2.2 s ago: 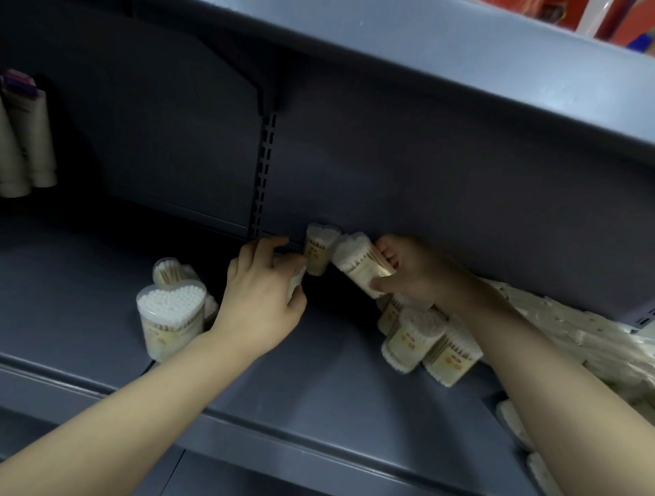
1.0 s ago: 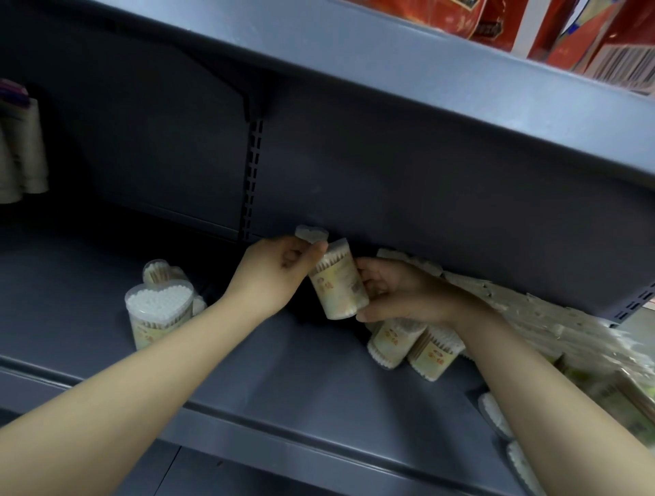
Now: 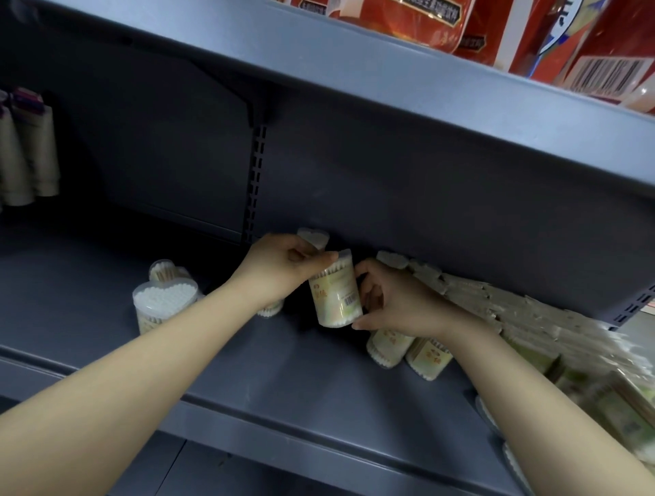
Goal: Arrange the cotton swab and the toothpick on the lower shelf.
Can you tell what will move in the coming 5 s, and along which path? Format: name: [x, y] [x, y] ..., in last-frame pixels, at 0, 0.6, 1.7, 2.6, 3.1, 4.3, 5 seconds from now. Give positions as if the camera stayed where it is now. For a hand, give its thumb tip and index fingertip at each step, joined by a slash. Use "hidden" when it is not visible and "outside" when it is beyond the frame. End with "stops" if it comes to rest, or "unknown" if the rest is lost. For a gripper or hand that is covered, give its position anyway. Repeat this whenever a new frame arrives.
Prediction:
heart-shaped cotton swab tub: [336, 290] [349, 300] [363, 271] [369, 264] [367, 252] stops
heart-shaped cotton swab tub: [270, 306] [270, 306] [270, 306] [270, 306] [278, 288] [334, 288] [367, 285]
left hand: [336, 253]/[323, 253] [357, 286]/[337, 262] [348, 272]/[356, 242] [351, 265]/[361, 225] [302, 259]/[296, 257] [345, 270]/[338, 252] [371, 276]/[361, 280]
right hand: [349, 325]/[344, 282] [413, 284]/[400, 273] [393, 278]/[386, 253] [395, 276]/[387, 256] [381, 270]/[365, 258] [410, 279]/[394, 267] [406, 279]/[397, 274]

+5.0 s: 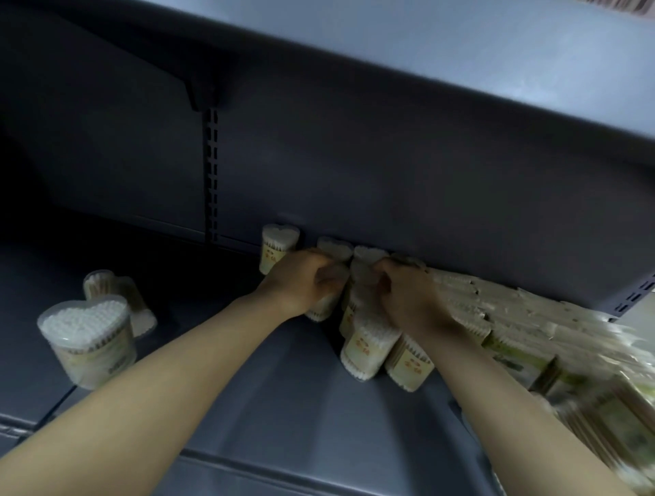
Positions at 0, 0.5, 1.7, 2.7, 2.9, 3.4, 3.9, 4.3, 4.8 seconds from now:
heart-shaped cotton swab tub: [327, 292] [332, 284] [325, 271] stops
heart-shaped cotton swab tub: [277, 248] [277, 248] [284, 249] [288, 294] [299, 298] [299, 298] [312, 315] [323, 312] [327, 308]
left hand: [342, 276]/[333, 280] [340, 270]/[336, 248] [293, 239]/[280, 235] [305, 248]/[301, 254] [314, 255]/[310, 263] [313, 260]/[309, 260] [329, 306]/[330, 279] [344, 308]/[344, 282] [346, 303]/[346, 275]
right hand: [383, 277]/[374, 272] [381, 278]/[373, 271] [365, 277]/[358, 271] [315, 342]/[315, 308] [318, 335]/[324, 309] [332, 325]/[331, 304] [367, 299]/[358, 283] stops

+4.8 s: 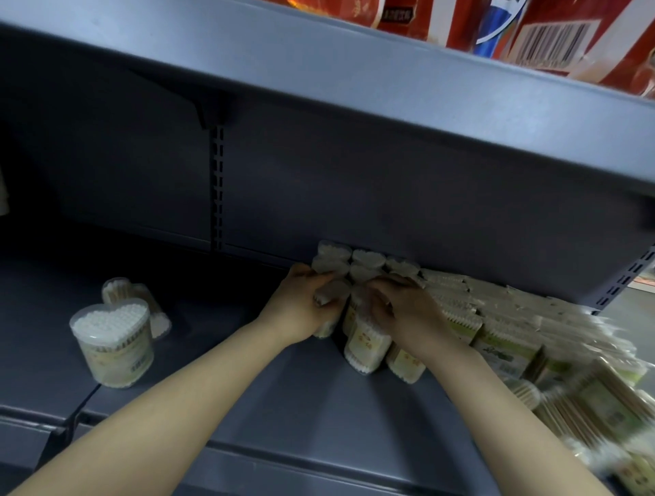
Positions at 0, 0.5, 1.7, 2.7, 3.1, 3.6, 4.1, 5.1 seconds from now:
heart-shaped cotton swab tub: [114, 342] [114, 342] [81, 354] [269, 324] [322, 326] [314, 323] [314, 338] [321, 336]
left hand: [349, 300]/[347, 276] [270, 286]/[276, 265] outside/[6, 373] [272, 368]/[252, 334] [331, 363]/[302, 358] [324, 358]/[303, 329] [318, 365]/[298, 337] [308, 343]/[297, 296]
right hand: [368, 294]/[361, 286] [362, 280]/[351, 269] [96, 340]/[96, 306] [271, 280]/[267, 277] [323, 277]/[318, 279] [320, 294]/[310, 283] [352, 291]/[339, 278] [367, 283]/[346, 264]

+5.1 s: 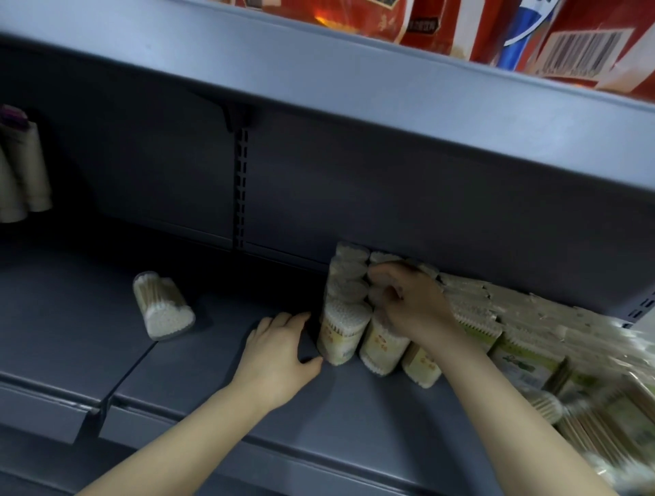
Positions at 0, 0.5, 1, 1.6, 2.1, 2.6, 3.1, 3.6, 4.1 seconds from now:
heart-shaped cotton swab tub: [163, 306] [163, 306] [160, 304] [170, 299] [228, 287] [292, 306] [294, 309] [277, 312] [274, 312]
left hand: [324, 342]/[314, 296] [189, 335]/[193, 338] [76, 356]/[78, 364] [74, 353]/[87, 352] [160, 335]/[168, 324] [290, 352]/[274, 323] [304, 343]/[280, 327] [285, 341]/[266, 320] [288, 332]/[270, 267]
right hand: [384, 285]/[363, 266] [272, 264]/[255, 251] [151, 302]/[164, 277] [155, 316]/[178, 287] [229, 262]/[232, 249] [278, 256]/[281, 272] [286, 260]/[288, 275] [301, 258]/[297, 260] [357, 264]/[343, 247]

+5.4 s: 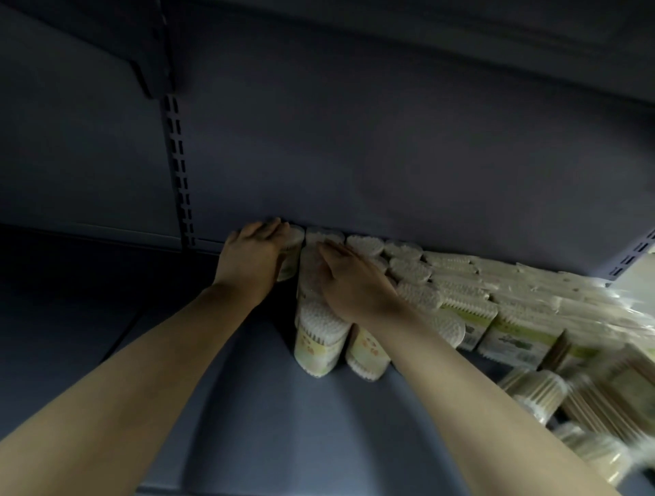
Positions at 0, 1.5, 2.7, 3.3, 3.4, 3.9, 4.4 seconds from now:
heart-shaped cotton swab tub: hidden [543, 489] outside [464, 446] [470, 437] [495, 441] [489, 436]
left hand: [277, 249]/[284, 214] [282, 391]/[287, 379] [446, 475]/[448, 451] [341, 459]/[348, 438] [331, 456]/[341, 434] [364, 444]/[371, 423] [360, 449]/[366, 423]
right hand: [316, 260]/[316, 236] [468, 326]/[445, 291] [579, 479]/[593, 455] [468, 413]/[473, 415] [480, 396]/[476, 411] [513, 392]/[511, 386] [472, 405]/[485, 374]

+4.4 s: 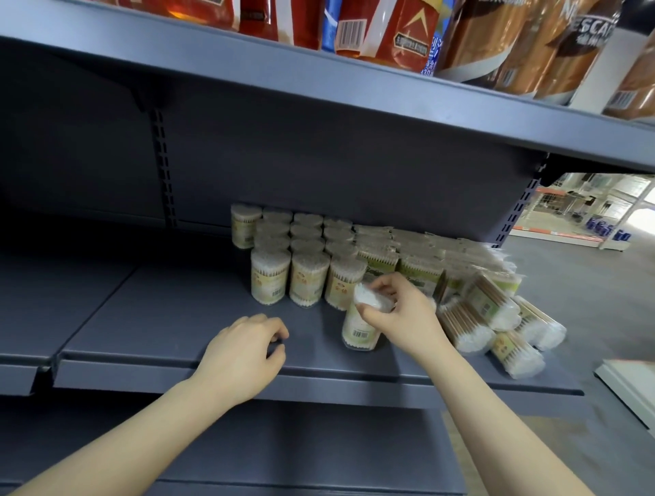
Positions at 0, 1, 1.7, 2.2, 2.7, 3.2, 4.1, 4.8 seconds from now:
heart-shaped cotton swab tub: [366, 317] [286, 279] [208, 277] [197, 278] [217, 263] [238, 233] [238, 229] [237, 235]
left hand: [287, 332]/[294, 321] [300, 308]/[274, 297] [219, 308]/[203, 282] [206, 296]/[183, 246] [216, 271]/[220, 251] [241, 226]/[244, 208] [237, 238]/[245, 208] [207, 294]/[220, 289]
right hand: [359, 302]/[369, 284] [305, 249]/[288, 241] [270, 242]/[247, 227] [282, 234]/[263, 221] [276, 229]/[270, 212] [261, 227]/[264, 220] [285, 224]/[273, 206] [389, 279]/[392, 275]

